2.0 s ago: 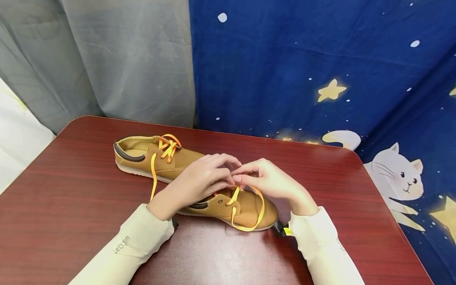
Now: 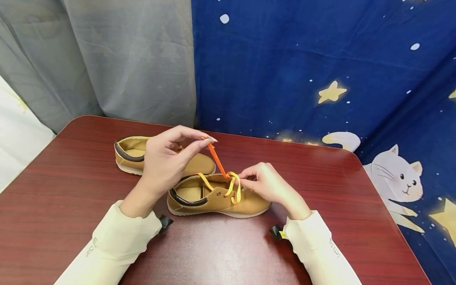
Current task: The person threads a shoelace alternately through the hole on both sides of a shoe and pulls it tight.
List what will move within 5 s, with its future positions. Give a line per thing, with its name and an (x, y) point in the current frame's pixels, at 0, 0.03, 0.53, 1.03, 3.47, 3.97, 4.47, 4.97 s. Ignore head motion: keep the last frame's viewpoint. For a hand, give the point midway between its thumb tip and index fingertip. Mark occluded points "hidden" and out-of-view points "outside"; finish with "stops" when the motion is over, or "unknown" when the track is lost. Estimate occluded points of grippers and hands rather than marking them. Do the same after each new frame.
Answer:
orange-yellow shoelace: (227, 177) (227, 177) (222, 175) (220, 177) hidden (199, 176) (197, 185) (205, 186)
left hand: (204, 142) (204, 142) (183, 132) (175, 135) unknown
right hand: (232, 184) (232, 183) (233, 182) (234, 185) (228, 196) stops

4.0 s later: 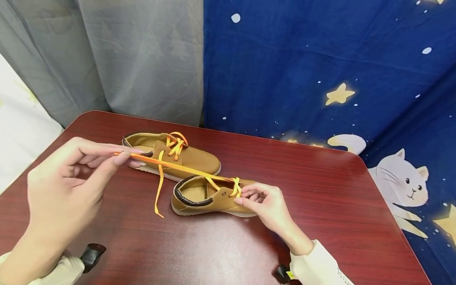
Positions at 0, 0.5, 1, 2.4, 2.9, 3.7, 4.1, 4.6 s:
orange-yellow shoelace: (208, 176) (207, 185) (214, 185) (230, 187) (231, 189) (235, 194) (235, 194) (232, 195)
left hand: (116, 155) (148, 157) (192, 146) (223, 167) (226, 177) (225, 188) (224, 187) (226, 192)
right hand: (234, 199) (233, 199) (233, 199) (233, 198) (224, 195) (226, 198) (227, 198) (220, 210)

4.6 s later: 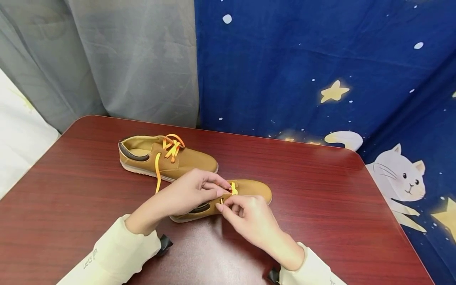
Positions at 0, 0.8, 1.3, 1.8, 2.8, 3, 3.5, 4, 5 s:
orange-yellow shoelace: (228, 195) (219, 206) (215, 217) (216, 215) (220, 211) (221, 207) (221, 201) (219, 195) (222, 202)
left hand: (222, 193) (218, 195) (217, 195) (217, 194) (191, 184) (193, 184) (200, 179) (201, 160) (210, 179)
right hand: (216, 210) (213, 249) outside unknown

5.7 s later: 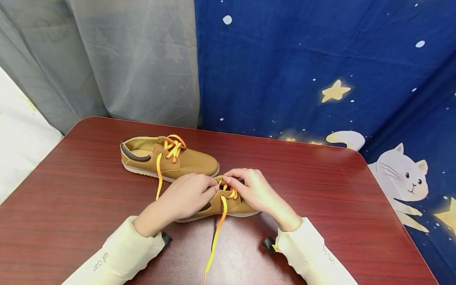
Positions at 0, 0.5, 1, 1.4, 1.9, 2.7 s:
left hand: (209, 193) (210, 192) (212, 183) stops
right hand: (219, 180) (218, 178) (217, 177) (220, 173) (218, 176) (222, 167)

